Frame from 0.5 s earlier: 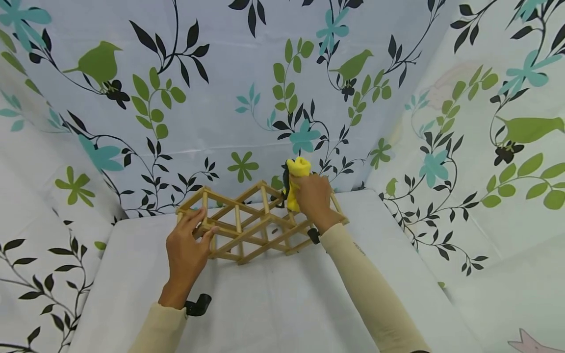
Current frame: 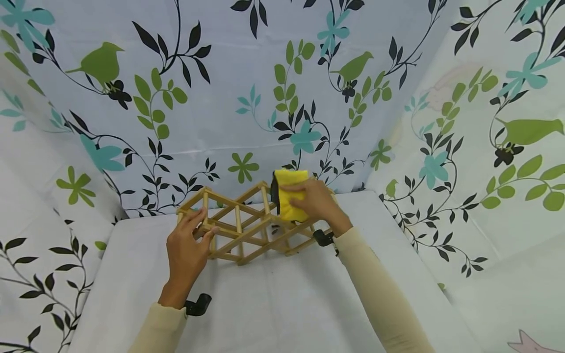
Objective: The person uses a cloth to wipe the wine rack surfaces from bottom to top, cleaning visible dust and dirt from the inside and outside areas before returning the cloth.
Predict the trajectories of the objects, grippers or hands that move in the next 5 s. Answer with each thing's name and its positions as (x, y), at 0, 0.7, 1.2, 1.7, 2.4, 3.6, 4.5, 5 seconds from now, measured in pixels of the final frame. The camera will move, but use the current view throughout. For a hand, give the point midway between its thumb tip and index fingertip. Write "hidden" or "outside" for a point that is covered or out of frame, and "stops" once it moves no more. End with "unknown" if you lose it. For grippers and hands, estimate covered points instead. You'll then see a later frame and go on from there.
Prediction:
yellow cloth with black trim: (289, 194) (346, 185) (337, 191) (322, 208) (306, 215) (326, 220) (359, 180) (291, 191)
wooden lattice wine rack: (260, 224) (262, 223) (261, 223) (261, 223) (260, 221) (273, 227) stops
left hand: (208, 218) (207, 218) (207, 217) (206, 217) (206, 217) (215, 220) (220, 223) (223, 228)
right hand: (285, 192) (337, 185) (326, 190) (314, 206) (294, 213) (317, 211) (352, 180) (286, 192)

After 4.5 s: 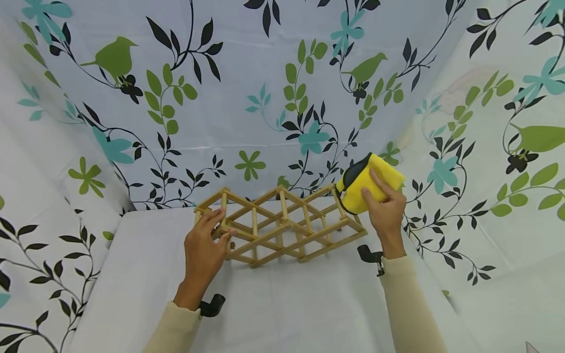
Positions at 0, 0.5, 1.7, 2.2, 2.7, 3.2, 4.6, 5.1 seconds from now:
yellow cloth with black trim: (367, 182) (298, 190) (235, 190) (252, 209) (247, 218) (257, 189) (254, 196) (244, 213)
right hand: (360, 182) (293, 192) (230, 195) (242, 215) (245, 220) (251, 197) (251, 209) (236, 223)

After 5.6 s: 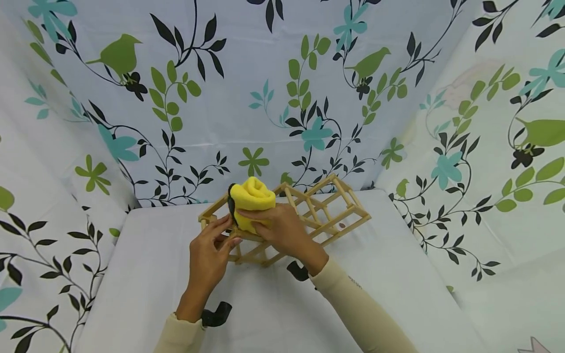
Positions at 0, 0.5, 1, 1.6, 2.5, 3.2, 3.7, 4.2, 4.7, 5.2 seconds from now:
yellow cloth with black trim: (251, 203) (285, 191) (262, 198) (240, 228) (225, 225) (230, 235) (249, 216) (286, 215) (284, 285) (290, 293)
left hand: (233, 227) (233, 227) (216, 236) (206, 241) (206, 242) (207, 242) (205, 238) stops
right hand: (242, 224) (273, 208) (253, 198) (232, 227) (217, 221) (227, 231) (241, 211) (288, 214) (292, 276) (318, 283)

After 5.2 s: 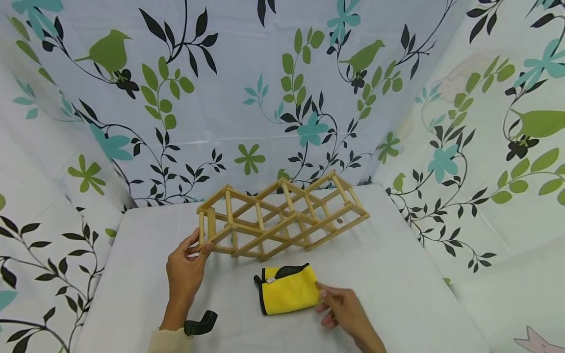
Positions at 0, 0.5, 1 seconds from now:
right hand: (316, 279) (363, 206) unknown

